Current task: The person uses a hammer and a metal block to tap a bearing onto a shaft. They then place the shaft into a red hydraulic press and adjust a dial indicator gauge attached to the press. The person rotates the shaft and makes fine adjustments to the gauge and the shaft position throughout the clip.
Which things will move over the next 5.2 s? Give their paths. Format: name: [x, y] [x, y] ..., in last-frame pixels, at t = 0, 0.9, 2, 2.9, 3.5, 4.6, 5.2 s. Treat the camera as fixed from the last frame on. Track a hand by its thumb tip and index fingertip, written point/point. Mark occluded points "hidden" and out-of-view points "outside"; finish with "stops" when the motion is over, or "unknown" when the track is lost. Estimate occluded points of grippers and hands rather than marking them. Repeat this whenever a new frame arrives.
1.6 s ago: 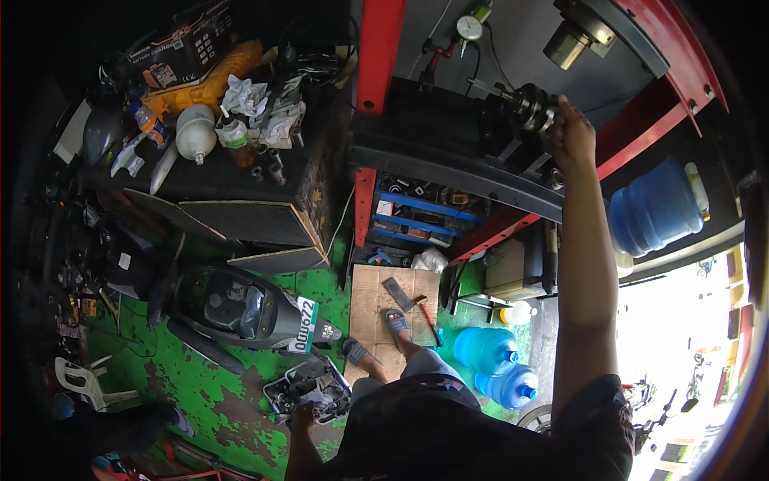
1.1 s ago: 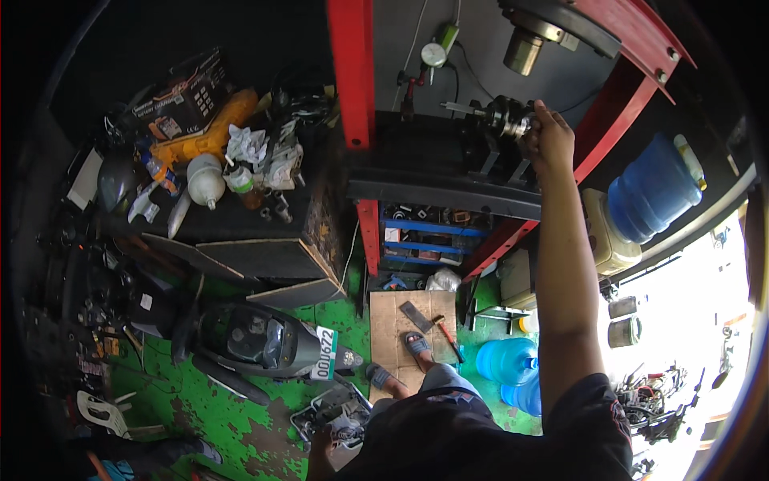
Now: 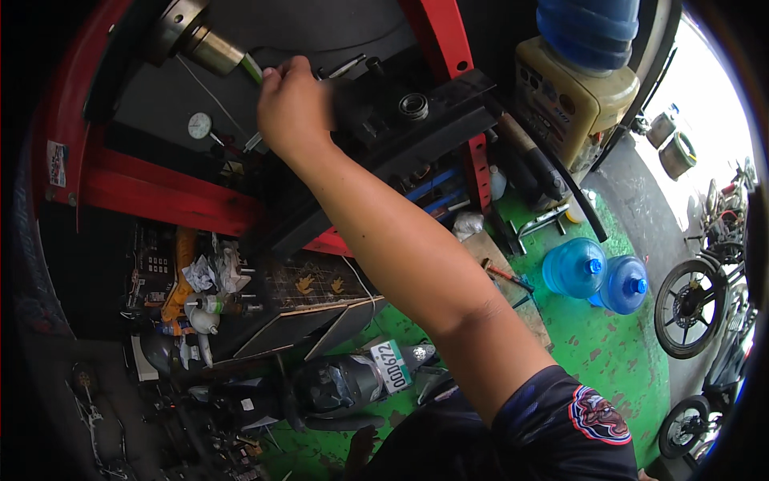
steel crankshaft with bearing: [327, 78] [331, 73] [311, 101] stops
dial indicator gauge with magnetic stand: [201, 125] [201, 125] [201, 125] [238, 109] [274, 65] stops
left hand: [380, 439]/[384, 443] [361, 432]/[365, 434] [302, 278]/[295, 265] [232, 134]/[239, 132] [266, 100]/[270, 102] [276, 97]/[278, 93] [270, 102]/[272, 90]
right hand: [278, 70]/[285, 74] [283, 71]/[289, 79] [356, 149]/[360, 147] [271, 166]/[274, 154] [307, 148]/[308, 141] [305, 161]/[309, 148] [274, 126]/[263, 86]

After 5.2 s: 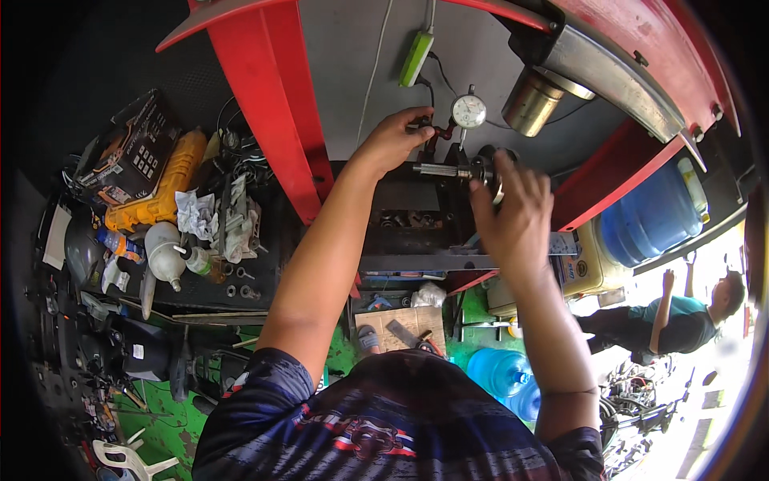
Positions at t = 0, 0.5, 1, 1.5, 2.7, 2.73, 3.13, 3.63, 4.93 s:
dial indicator gauge with magnetic stand: [469, 112] [467, 114] [468, 123] [469, 131] stops
left hand: [433, 128]/[433, 114] [433, 123]/[433, 121] [433, 108]/[425, 140] [432, 112]/[427, 140] [436, 125]/[429, 136] [436, 125]/[429, 139] [437, 128]/[431, 140] [434, 132]/[429, 129] [435, 137]/[436, 131]
right hand: [474, 187]/[499, 151] [459, 132]/[463, 88] [461, 139]/[462, 103] [464, 147]/[463, 111] stops

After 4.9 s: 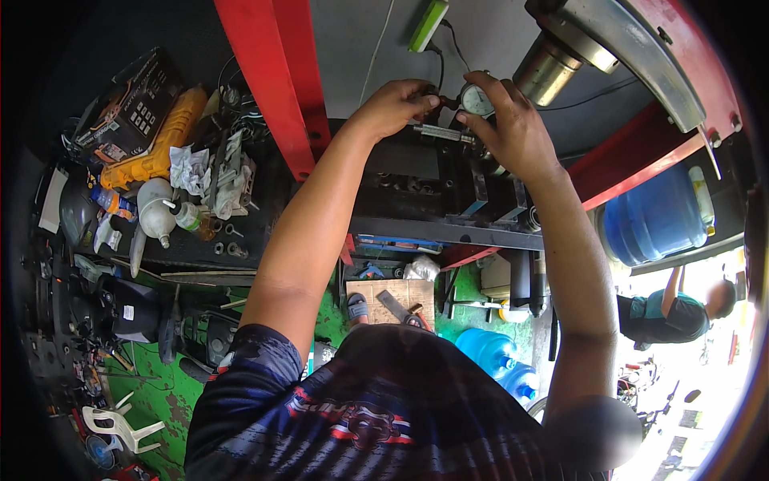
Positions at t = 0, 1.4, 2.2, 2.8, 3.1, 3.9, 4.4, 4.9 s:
left hand: [439, 102]/[440, 96] [434, 105]/[430, 84] [432, 103]/[436, 87] [431, 105]/[435, 86] [432, 105]/[431, 83] [438, 89]/[440, 100] [437, 92]/[439, 99] [437, 96]/[437, 94]

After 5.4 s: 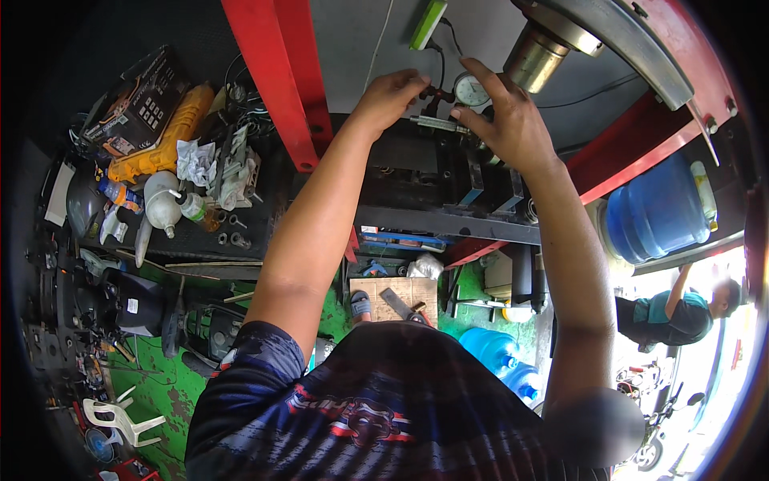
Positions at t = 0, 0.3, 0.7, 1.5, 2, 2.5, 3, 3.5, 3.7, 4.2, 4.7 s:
steel crankshaft with bearing: [484, 144] [484, 144] [506, 138] [500, 138] [495, 136] [506, 138] [493, 142] [485, 145] [484, 144] [505, 151] [503, 134]
left hand: [424, 78]/[421, 78] [436, 107]/[432, 100] [458, 125]/[447, 118] [447, 117]/[439, 109] [452, 119]/[442, 116] [467, 135]/[466, 117] [497, 127]/[509, 109] [489, 120]/[495, 107] [489, 124]/[497, 109] [494, 143]/[510, 118] [378, 234]/[389, 213]
right hand: [460, 110]/[467, 60] [502, 140]/[521, 93] [547, 231]/[559, 210] [528, 277]/[528, 267] [524, 283]/[523, 274] [519, 284]/[519, 275] [469, 248]/[484, 211] [450, 211]/[472, 176] [451, 208]/[475, 170] [462, 210]/[483, 181] [510, 149]/[516, 149]

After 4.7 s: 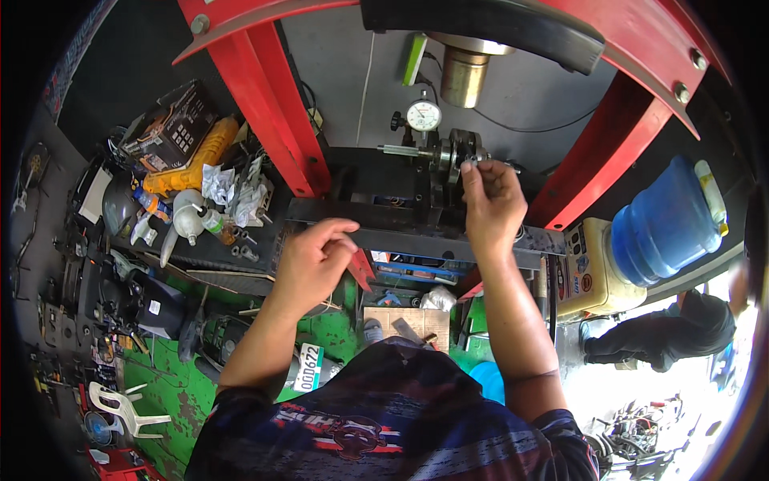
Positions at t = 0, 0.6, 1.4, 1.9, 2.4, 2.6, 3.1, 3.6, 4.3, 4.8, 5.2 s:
left hand: [341, 247]/[352, 230] [315, 279]/[320, 266] [334, 293]/[337, 283] [336, 308]/[337, 302] [319, 360]/[317, 358] [319, 374]/[318, 375] [317, 373]/[317, 375] [318, 369]/[317, 373] [342, 312]/[343, 314] [394, 157]/[391, 148] [421, 154]/[417, 147]
right hand: [465, 168]/[475, 168] [466, 138]/[471, 126] [473, 145]/[478, 132] [474, 145]/[479, 135] [476, 147]/[481, 136] [468, 147]/[471, 136] [470, 144]/[475, 134] [472, 147]/[476, 137] [475, 145]/[480, 139] [469, 150]/[473, 142] [469, 151]/[472, 141]

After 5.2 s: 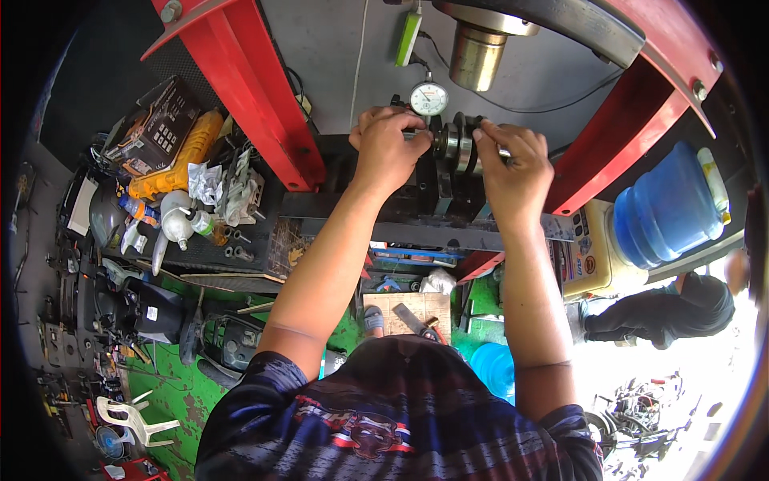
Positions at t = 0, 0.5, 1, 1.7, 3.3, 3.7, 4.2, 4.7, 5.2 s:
left hand: [427, 138]/[421, 132] [414, 126]/[410, 116] [426, 139]/[422, 131] [391, 131]/[391, 119] [354, 195]/[354, 180] [347, 202]/[349, 188] [347, 205]/[348, 191] [361, 236]/[365, 226] [382, 265]/[387, 262]
right hand: [482, 136]/[486, 127] [482, 137]/[486, 127] [481, 133]/[485, 123] [489, 129]/[492, 116] [482, 130]/[486, 119] [481, 130]/[485, 119] [484, 124]/[489, 114] [479, 122]/[485, 115] [487, 112]/[497, 100]

